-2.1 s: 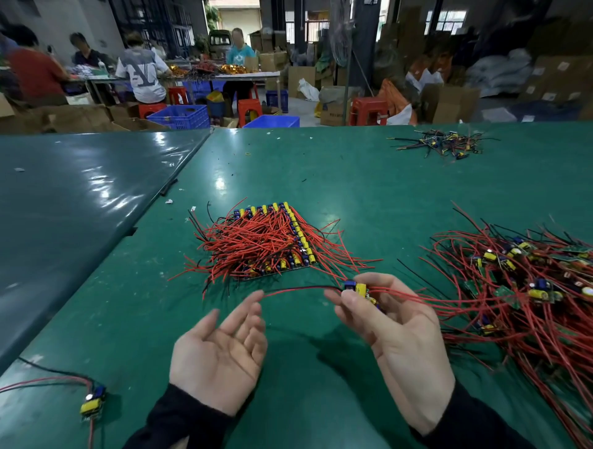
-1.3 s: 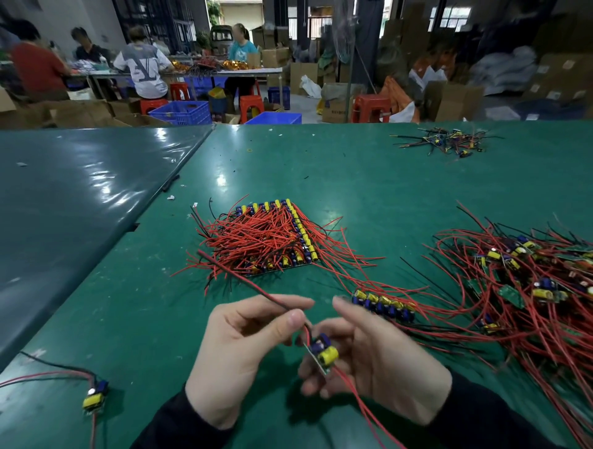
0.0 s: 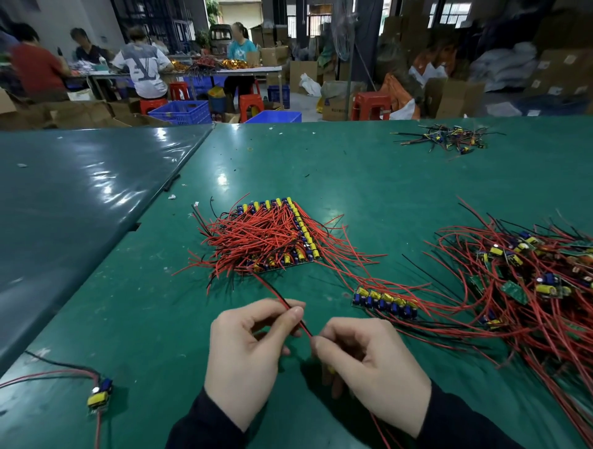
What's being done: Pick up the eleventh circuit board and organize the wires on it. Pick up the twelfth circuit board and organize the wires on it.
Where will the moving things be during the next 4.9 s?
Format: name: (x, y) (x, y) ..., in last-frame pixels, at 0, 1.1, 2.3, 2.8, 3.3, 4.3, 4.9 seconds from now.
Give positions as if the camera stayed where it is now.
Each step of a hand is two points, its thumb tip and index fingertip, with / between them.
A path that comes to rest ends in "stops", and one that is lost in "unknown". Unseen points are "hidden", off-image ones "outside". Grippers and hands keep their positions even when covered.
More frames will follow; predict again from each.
small circuit board with red and black wires: (330, 367) (337, 358) (326, 360) (545, 269) stops
small circuit board with red and black wires: (359, 296) (359, 296) (359, 296) (359, 296) (359, 296) (318, 329) (323, 345)
short strip of joined wired circuit boards: (387, 304) (387, 304) (387, 304) (387, 304) (387, 304) (350, 333) (358, 358)
left hand: (300, 307)/(307, 321) (270, 283)/(254, 304) (237, 282)/(249, 288) unknown
right hand: (311, 337)/(325, 364) (306, 352)/(320, 364) (387, 407)/(379, 392) unknown

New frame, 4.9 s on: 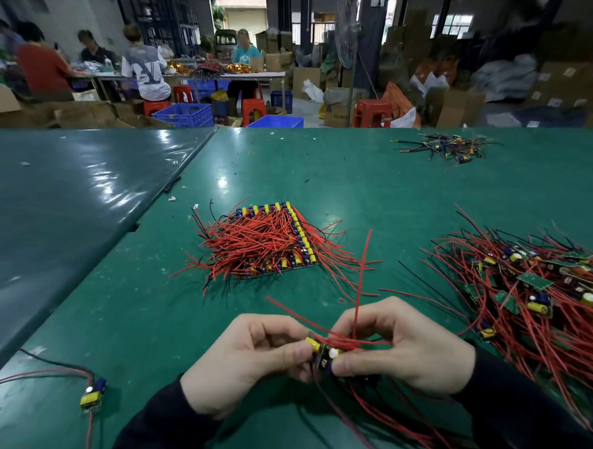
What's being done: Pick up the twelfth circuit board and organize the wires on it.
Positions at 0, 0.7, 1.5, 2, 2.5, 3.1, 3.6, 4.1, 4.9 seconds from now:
small circuit board with red and black wires: (316, 350) (229, 285) hidden hidden hidden (312, 361) (318, 379) (319, 383) (338, 369)
short strip of joined wired circuit boards: (352, 364) (375, 314) stops
left hand: (323, 357)/(320, 352) (238, 288)/(232, 279) unknown
right hand: (329, 367)/(331, 362) (403, 266)/(398, 228) unknown

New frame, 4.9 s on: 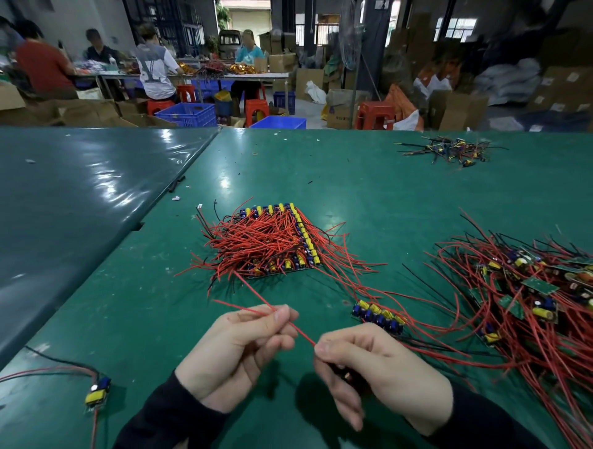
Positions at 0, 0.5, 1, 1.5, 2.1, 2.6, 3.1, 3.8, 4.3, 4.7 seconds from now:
small circuit board with red and black wires: (342, 371) (343, 373) (332, 393) (358, 296) (335, 306) (276, 299) (299, 324) (265, 298) (314, 345) (310, 360)
left hand: (286, 321)/(296, 326) (292, 303)/(301, 314) (263, 291)/(272, 308) (308, 356)/(326, 357) (313, 329)/(325, 309) (259, 290)/(272, 289) (287, 305)/(293, 306) (244, 280)/(254, 281) (304, 321)/(315, 321) (288, 315)/(303, 317)
right hand: (312, 344)/(330, 381) (320, 355)/(339, 390) (310, 372)/(321, 407) (365, 284)/(345, 282) (333, 332)/(339, 320) (343, 348)/(313, 321) (306, 357)/(297, 372) (303, 356)/(336, 392) (308, 341)/(307, 382) (299, 357)/(314, 402)

